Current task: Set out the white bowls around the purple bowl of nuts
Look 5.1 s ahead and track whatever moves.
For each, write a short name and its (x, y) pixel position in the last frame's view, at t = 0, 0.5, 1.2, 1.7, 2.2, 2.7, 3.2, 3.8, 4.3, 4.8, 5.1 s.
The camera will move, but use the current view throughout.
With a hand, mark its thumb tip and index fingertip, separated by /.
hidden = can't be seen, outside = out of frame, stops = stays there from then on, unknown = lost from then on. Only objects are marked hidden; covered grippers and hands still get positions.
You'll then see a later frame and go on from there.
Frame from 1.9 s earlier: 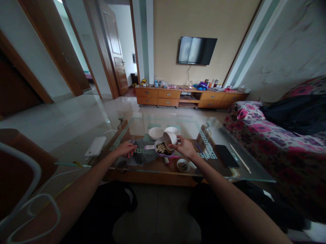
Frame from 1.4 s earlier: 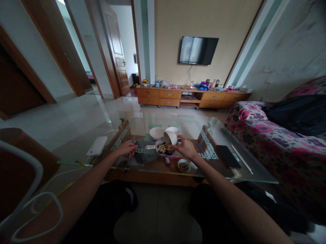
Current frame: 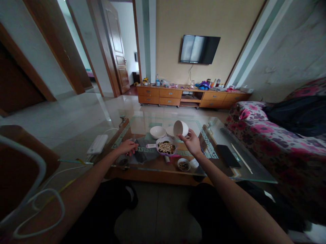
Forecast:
white bowl: (181, 129) (192, 132) (186, 142) stops
left hand: (138, 145)/(136, 150) (143, 145)/(136, 150) (140, 145)/(136, 150) (140, 145)/(136, 150) (148, 146)/(148, 144) (150, 148)/(150, 146) (150, 148)/(150, 146) (144, 144)/(141, 149) (150, 148)/(149, 145) (149, 145)/(148, 143) (146, 140)/(146, 141)
right hand: (179, 135)/(184, 130) (198, 135)/(193, 136) (193, 140)/(190, 142) (192, 139)/(190, 142) unknown

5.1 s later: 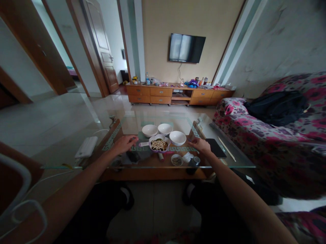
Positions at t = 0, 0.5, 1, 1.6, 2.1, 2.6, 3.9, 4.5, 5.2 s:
small purple plastic spoon: hidden hidden (203, 128) (192, 138) (174, 142) (168, 147) hidden hidden hidden
left hand: (139, 139)/(138, 141) (138, 145)/(138, 144) (158, 159)/(160, 146) (165, 213)/(164, 212) (156, 220)/(156, 214) (167, 197)/(171, 188) (141, 139)/(143, 137) (145, 142)/(148, 140) (146, 143)/(150, 142)
right hand: (189, 143)/(193, 144) (194, 144)/(194, 146) (201, 131)/(201, 126) (191, 137)/(192, 132) (177, 143)/(174, 141) (168, 148)/(167, 150) (177, 155)/(177, 155) stops

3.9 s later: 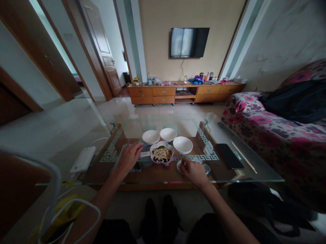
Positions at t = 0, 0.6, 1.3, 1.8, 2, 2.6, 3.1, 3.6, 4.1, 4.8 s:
small purple plastic spoon: hidden hidden hidden hidden hidden hidden hidden hidden (148, 132) (160, 122)
left hand: (141, 148)/(144, 146) (146, 151)/(149, 149) (147, 153)/(151, 151) (147, 152)/(151, 151) (147, 152)/(150, 151) (147, 152)/(150, 150) (148, 152)/(151, 150) (147, 152)/(150, 150) (143, 136)/(144, 135) (157, 127)/(157, 125)
right hand: (183, 165)/(183, 164) (180, 164)/(181, 163) (180, 164)/(181, 164) (180, 164)/(181, 164) (180, 164)/(181, 164) (181, 164)/(181, 164) (181, 164)/(182, 164) (180, 164)/(181, 164) (178, 163)/(180, 161) (175, 159)/(176, 160)

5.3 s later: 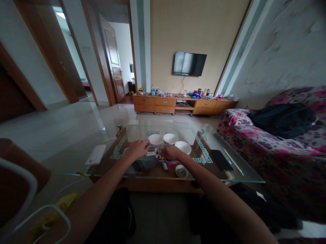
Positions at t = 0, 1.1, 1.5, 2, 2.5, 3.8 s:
left hand: (149, 146)/(149, 146) (155, 151)/(156, 152) (162, 150)/(161, 150) (155, 143)/(155, 145) (156, 145)/(155, 146) (157, 151)/(157, 151)

